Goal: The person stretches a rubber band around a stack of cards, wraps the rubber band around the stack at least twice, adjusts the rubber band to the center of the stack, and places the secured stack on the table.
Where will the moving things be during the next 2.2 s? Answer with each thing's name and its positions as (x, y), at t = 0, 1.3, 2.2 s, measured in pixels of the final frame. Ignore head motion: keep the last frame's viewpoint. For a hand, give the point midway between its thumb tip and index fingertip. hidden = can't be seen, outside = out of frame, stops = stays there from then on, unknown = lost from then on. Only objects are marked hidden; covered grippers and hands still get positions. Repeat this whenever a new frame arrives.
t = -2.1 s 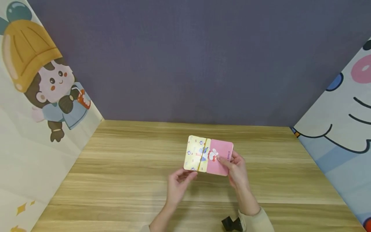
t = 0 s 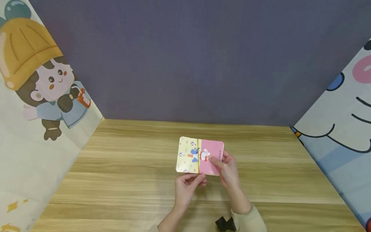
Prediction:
pink and yellow card stack: (200, 157) (207, 160) (207, 164)
yellow rubber band: (199, 156) (206, 160) (205, 164)
left hand: (205, 177) (178, 164) (187, 146)
right hand: (213, 155) (221, 158) (220, 162)

